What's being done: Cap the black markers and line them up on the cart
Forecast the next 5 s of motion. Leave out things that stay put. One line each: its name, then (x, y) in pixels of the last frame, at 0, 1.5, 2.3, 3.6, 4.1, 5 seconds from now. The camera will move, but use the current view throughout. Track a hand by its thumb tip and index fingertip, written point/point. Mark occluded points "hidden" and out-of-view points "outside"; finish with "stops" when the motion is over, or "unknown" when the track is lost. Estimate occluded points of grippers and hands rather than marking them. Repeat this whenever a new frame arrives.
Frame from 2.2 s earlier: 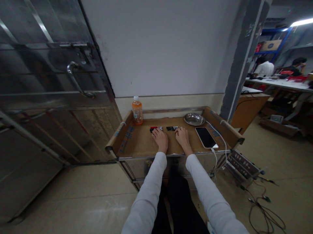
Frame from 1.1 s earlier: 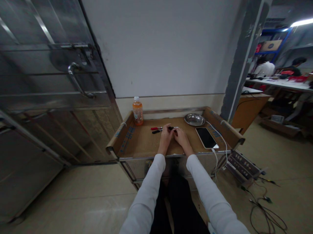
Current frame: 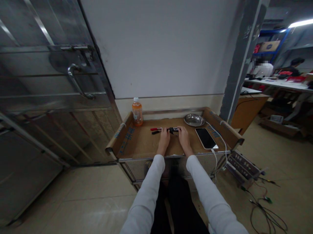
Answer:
black marker: (156, 132) (156, 132) (156, 132) (170, 130) stops
left hand: (168, 130)/(170, 129) (169, 134)/(171, 131) (166, 131)/(166, 131) (171, 128)/(166, 123) (164, 127)/(162, 125) (162, 126)/(160, 126)
right hand: (179, 129)/(176, 128) (175, 134)/(171, 130) (180, 133)/(177, 133) (172, 134)/(172, 132) (172, 134)/(170, 134) (173, 131)/(171, 130)

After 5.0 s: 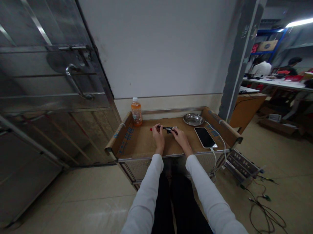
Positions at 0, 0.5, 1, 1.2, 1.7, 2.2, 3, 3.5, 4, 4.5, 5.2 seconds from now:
red marker: (152, 129) (152, 129) (152, 129) (152, 129) (152, 129) (152, 129) (159, 128) (172, 131) (170, 128) (168, 127) (174, 134)
black marker: (167, 129) (172, 132) stops
left hand: (161, 126)/(160, 125) (171, 133)/(170, 133) (170, 132)/(170, 132) (168, 131)/(170, 131) (171, 132)/(172, 132) (169, 133)/(169, 133) (161, 130)/(162, 128) (174, 131)/(172, 125) (171, 129)/(166, 123) (165, 128)/(165, 125) (171, 136)/(173, 135)
right hand: (172, 131)/(171, 130) (178, 128)/(177, 127) (175, 130)/(175, 129) (175, 130)/(175, 130) (175, 132)/(172, 132) (177, 134)/(174, 132) (175, 135)/(171, 135) (176, 132)/(173, 129) (173, 131)/(172, 129) (173, 131)/(170, 129) (180, 129)/(178, 126)

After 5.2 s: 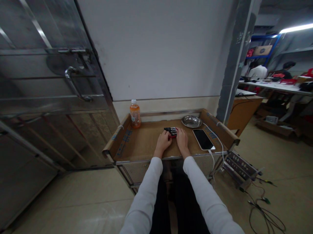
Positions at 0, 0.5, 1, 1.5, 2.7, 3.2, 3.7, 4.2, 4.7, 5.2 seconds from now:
left hand: (170, 138)/(171, 137) (170, 137)/(172, 137) (169, 135)/(170, 135) (167, 136)/(169, 135) (161, 135)/(162, 133) (161, 135)/(162, 133) (161, 135)/(161, 134) (167, 136)/(169, 134) (169, 137)/(171, 137) (167, 132)/(168, 132)
right hand: (178, 131)/(176, 128) (177, 131)/(175, 129) (173, 134)/(170, 132) (173, 136)/(169, 133) (181, 135)/(179, 133) (180, 135)/(179, 133) (180, 135)/(178, 133) (178, 133)/(177, 133) (174, 137)/(173, 135) (175, 132)/(174, 132)

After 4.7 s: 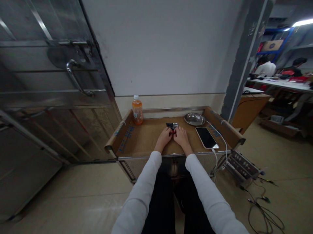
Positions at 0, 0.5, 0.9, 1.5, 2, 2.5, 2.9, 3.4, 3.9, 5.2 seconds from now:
red marker: (173, 132) (173, 130) (173, 129) (174, 128) (174, 127) (169, 125) (159, 129) stops
left hand: (171, 134)/(173, 134) (170, 129)/(171, 129) (171, 128)/(173, 128) (172, 130)/(173, 125) (172, 131)/(172, 130) (169, 127)/(170, 125) (161, 129)/(163, 128) (169, 132)/(171, 131) (170, 132)/(171, 131) (172, 132)/(172, 130)
right hand: (176, 134)/(175, 132) (177, 129)/(177, 129) (176, 128)/(174, 127) (178, 128)/(176, 127) (180, 128)/(178, 127) (175, 132)/(170, 123) (179, 132)/(175, 131) (177, 132)/(175, 131) (175, 131)/(174, 131) (180, 128)/(179, 128)

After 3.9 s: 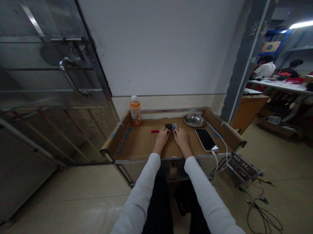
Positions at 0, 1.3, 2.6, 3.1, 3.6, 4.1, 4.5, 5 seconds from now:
black marker: (172, 131) (174, 130) (158, 130) stops
left hand: (169, 134)/(170, 133) (171, 133)/(172, 132) (159, 132)/(159, 131) (168, 131)/(170, 131) (167, 131)/(169, 130) (170, 132)/(172, 132) (170, 131)/(171, 132) (170, 130)/(172, 126)

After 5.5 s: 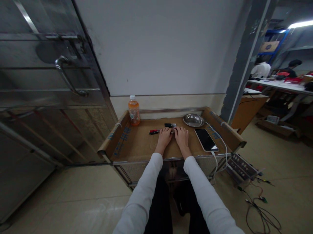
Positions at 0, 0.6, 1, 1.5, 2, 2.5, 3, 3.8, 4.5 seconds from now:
black marker: (172, 132) (170, 130) (163, 128) (157, 131) (154, 133) stops
left hand: (172, 133)/(173, 131) (169, 131)/(169, 130) (164, 131)/(163, 130) (155, 133)/(155, 132) (166, 131)/(166, 128) (168, 131)/(168, 129) (169, 132)/(171, 131) (171, 131)/(171, 125) (170, 131)/(171, 129)
right hand: (176, 130)/(176, 129) (177, 131)/(173, 126) (174, 134)/(170, 124) (174, 133)/(173, 126) (175, 133)/(174, 129) (175, 132)/(175, 131) (177, 132)/(175, 131) (178, 130)/(178, 129) (178, 129)/(177, 127)

